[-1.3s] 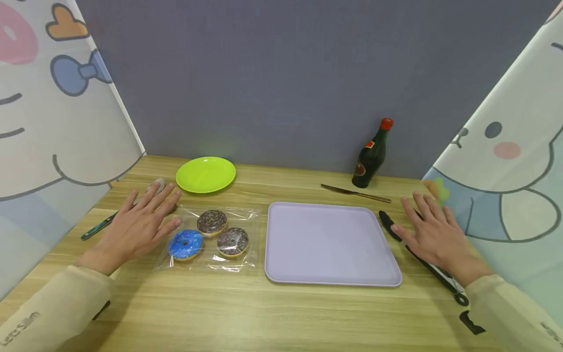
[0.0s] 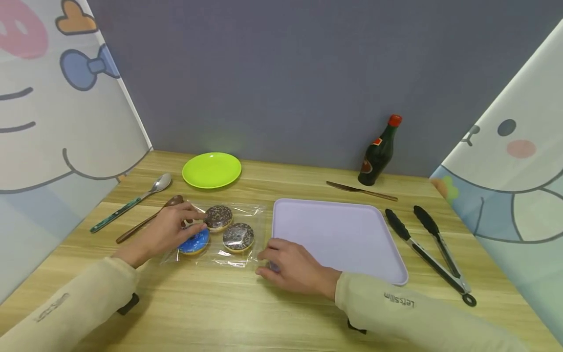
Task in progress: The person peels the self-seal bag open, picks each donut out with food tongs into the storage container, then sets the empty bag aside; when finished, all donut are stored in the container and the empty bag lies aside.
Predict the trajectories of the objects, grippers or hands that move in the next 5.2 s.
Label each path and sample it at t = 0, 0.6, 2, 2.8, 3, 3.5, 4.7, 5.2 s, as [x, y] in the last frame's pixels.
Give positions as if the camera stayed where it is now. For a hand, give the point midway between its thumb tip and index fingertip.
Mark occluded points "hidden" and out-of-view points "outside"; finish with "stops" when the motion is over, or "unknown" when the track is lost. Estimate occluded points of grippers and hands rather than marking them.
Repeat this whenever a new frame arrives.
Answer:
right hand: [254, 272] [250, 271] [268, 247] [261, 231] [265, 231] [275, 231] [267, 219] [278, 219]

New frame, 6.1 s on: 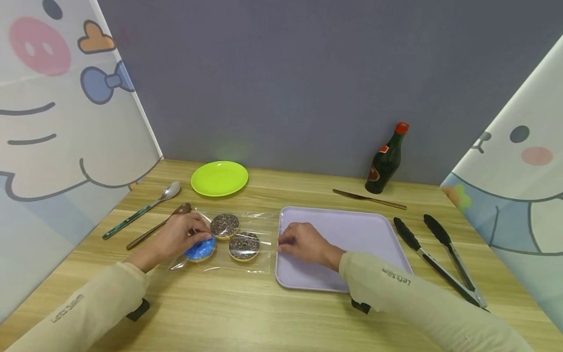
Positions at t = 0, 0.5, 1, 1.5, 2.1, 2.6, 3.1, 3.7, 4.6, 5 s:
black and steel food tongs: [444, 263] [444, 263] [444, 263] [444, 263] [441, 258] [440, 257] [418, 247] [358, 247] [311, 237] [309, 237]
right hand: [276, 251] [277, 252] [331, 262] [425, 271] [454, 270] [453, 267] [429, 257] [368, 254] [319, 242] [316, 240]

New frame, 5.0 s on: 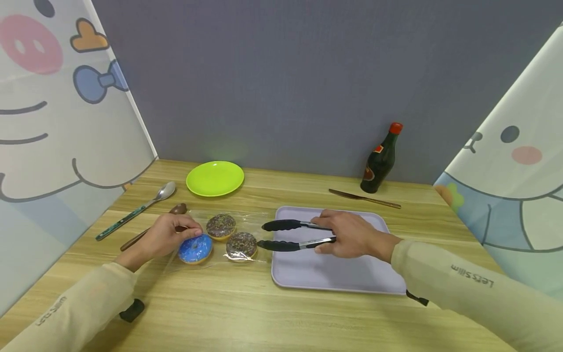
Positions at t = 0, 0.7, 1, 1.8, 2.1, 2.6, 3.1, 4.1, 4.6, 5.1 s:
black and steel food tongs: [306, 236] [304, 239] [303, 238] [294, 239] [294, 240] [293, 242] [299, 240] [330, 238] [347, 238] [351, 239]
chocolate sprinkle donut: [241, 246] [241, 246] [241, 246] [241, 246] [241, 246] [240, 252] [244, 244] [276, 233] [294, 228] [300, 228]
right hand: [313, 239] [310, 243] [309, 242] [298, 242] [298, 244] [296, 246] [302, 243] [336, 242] [353, 243] [357, 245]

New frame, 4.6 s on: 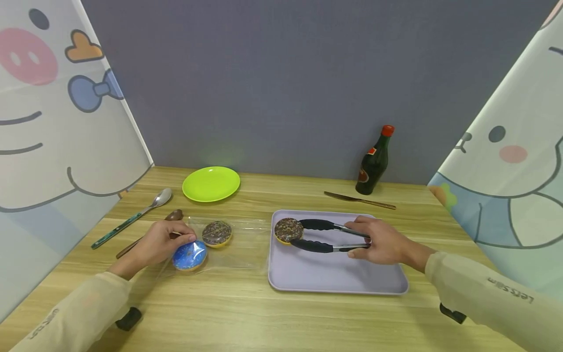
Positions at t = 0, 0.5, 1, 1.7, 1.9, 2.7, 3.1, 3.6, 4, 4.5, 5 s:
black and steel food tongs: [340, 239] [344, 240] [346, 242] [334, 251] [325, 255] [288, 250] [276, 246] [266, 249] [264, 249] [263, 249] [271, 249]
right hand: [348, 244] [352, 246] [354, 248] [341, 258] [332, 264] [295, 256] [280, 252] [268, 256] [265, 256] [265, 258] [273, 256]

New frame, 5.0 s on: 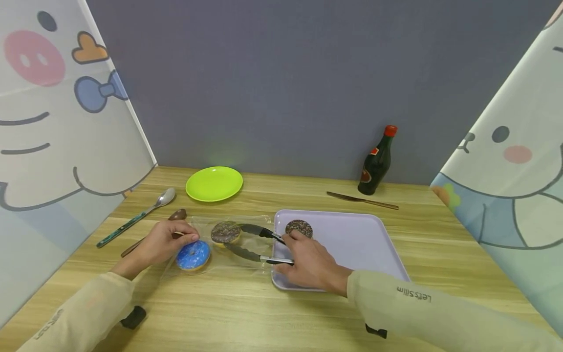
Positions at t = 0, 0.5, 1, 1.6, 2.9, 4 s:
black and steel food tongs: [274, 248] [296, 258] [326, 270] [358, 282] [380, 259] [351, 259]
chocolate sprinkle donut: [226, 234] [246, 241] [272, 248] [302, 256] [332, 231] [333, 233]
right hand: [276, 256] [304, 268] [334, 281] [366, 296] [389, 270] [360, 270]

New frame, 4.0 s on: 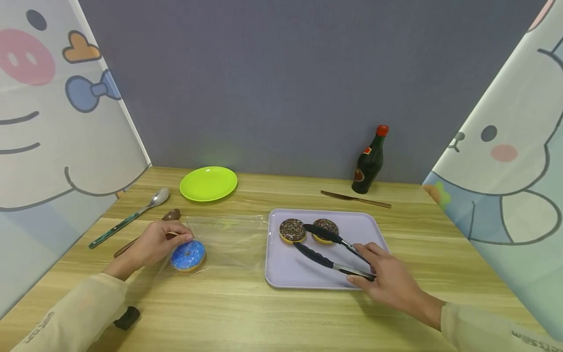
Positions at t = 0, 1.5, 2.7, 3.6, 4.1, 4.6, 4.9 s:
black and steel food tongs: [343, 256] [260, 249] [248, 250] [253, 251] [275, 252] [306, 255] [323, 263]
blue frosted donut: [188, 256] [188, 256] [188, 256] [195, 254] [221, 248] [251, 245] [267, 248]
right hand: [352, 267] [265, 254] [251, 254] [258, 255] [282, 257] [313, 261] [331, 271]

